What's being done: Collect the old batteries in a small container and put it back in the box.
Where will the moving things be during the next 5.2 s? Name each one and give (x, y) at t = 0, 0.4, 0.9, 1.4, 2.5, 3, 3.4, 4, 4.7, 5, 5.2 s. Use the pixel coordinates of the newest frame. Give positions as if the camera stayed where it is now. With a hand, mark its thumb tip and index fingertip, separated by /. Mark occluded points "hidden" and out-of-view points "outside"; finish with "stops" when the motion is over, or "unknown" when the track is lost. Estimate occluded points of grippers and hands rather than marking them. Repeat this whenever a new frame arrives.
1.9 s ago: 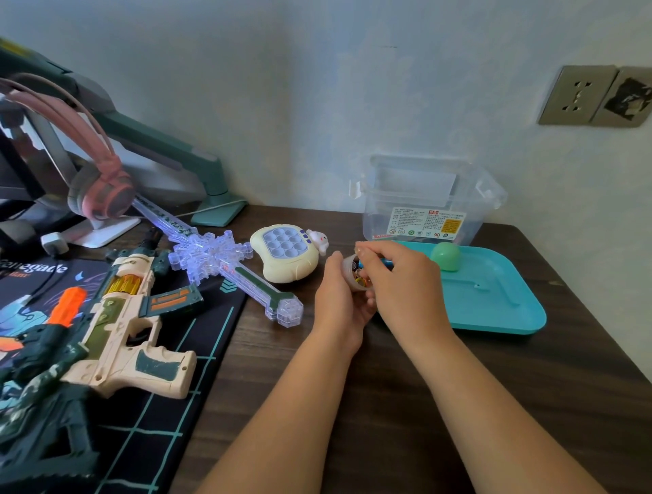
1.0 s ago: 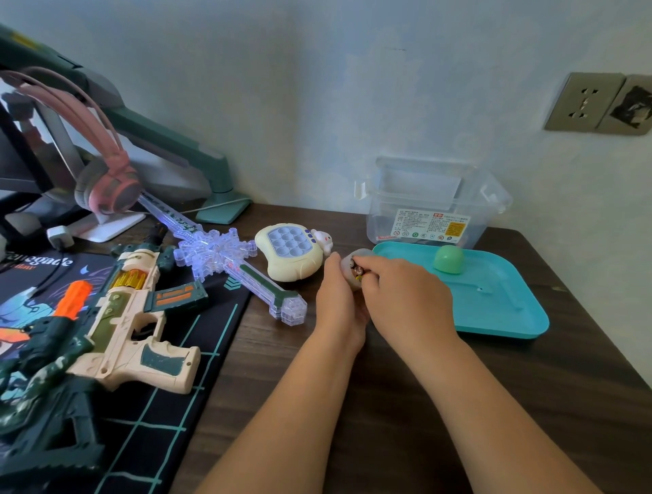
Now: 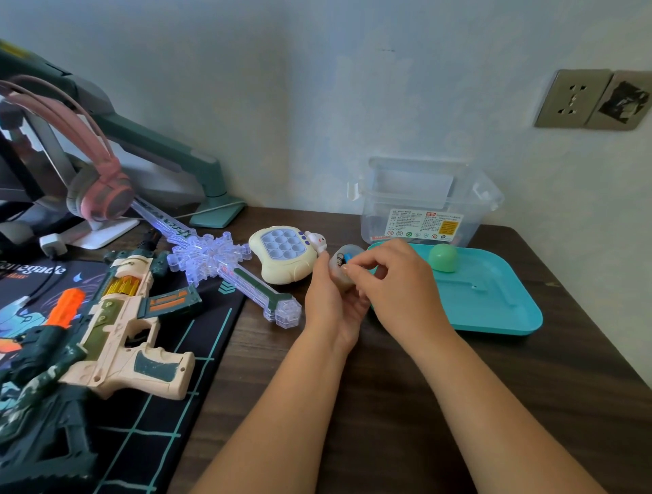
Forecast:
small clear battery container: (344, 267) (348, 263) (356, 263) (367, 264) (363, 271) (363, 275) (366, 268) (429, 163) hidden hidden hidden
green domed cap: (443, 258) (438, 254) (434, 250) (391, 244) (386, 255) (384, 256) (393, 258) (456, 168) (434, 203) hidden hidden
blue battery: (348, 259) (353, 256) (365, 252) hidden hidden hidden hidden hidden hidden hidden hidden
left hand: (332, 251)/(361, 255) (335, 244)/(358, 253) (344, 245)/(364, 251) (355, 240)/(370, 252) (355, 244)/(369, 263) (357, 246)/(375, 265) (359, 243)/(363, 261) (329, 224)/(342, 235) (350, 240)/(357, 241) (354, 244)/(359, 247) (357, 246)/(360, 245)
right hand: (350, 265)/(350, 263) (401, 235)/(397, 239) (419, 247)/(426, 229) (386, 250)/(392, 225) (378, 266)/(385, 238) (373, 267)/(382, 238) (380, 243)/(373, 240) (423, 165)/(453, 155) (425, 169)/(436, 170) (394, 283)/(413, 290) (405, 313)/(418, 316)

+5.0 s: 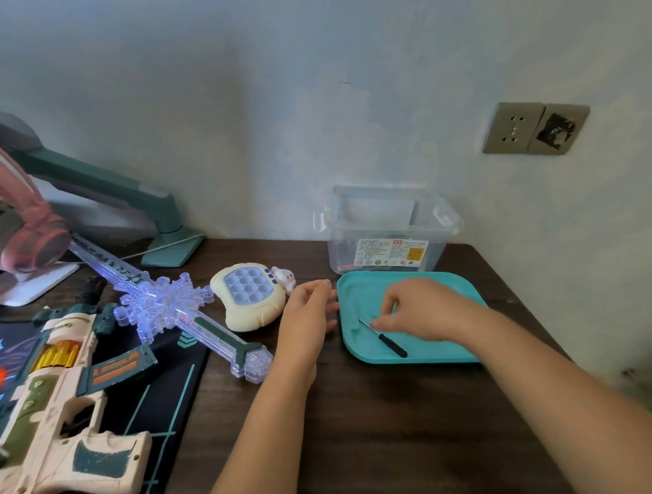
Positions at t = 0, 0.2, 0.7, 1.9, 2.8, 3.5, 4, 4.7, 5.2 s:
small black screwdriver: (385, 340) (383, 337) (395, 214) hidden hidden hidden hidden hidden hidden
teal box lid with white handle: (418, 318) (418, 318) (418, 318) (424, 304) (401, 198) (398, 217) (399, 220) (400, 218) (405, 212)
clear plastic storage box: (389, 231) (389, 231) (389, 231) (389, 231) (389, 231) (389, 231) (408, 259) (412, 256) (414, 251)
left hand: (325, 281)/(330, 282) (328, 283)/(331, 281) (329, 285)/(326, 281) (322, 304)/(328, 270) (329, 211)/(330, 228) (330, 217)/(330, 233) (337, 222)/(339, 226) (325, 216)/(340, 210) (383, 237)/(371, 218)
right hand: (369, 321)/(388, 324) (382, 350)/(395, 349) (409, 213)/(399, 221) (488, 324)/(489, 299) (476, 206)/(468, 196) (457, 217)/(455, 215) (451, 224)/(447, 226) (459, 219)/(459, 212) (408, 250)/(418, 227)

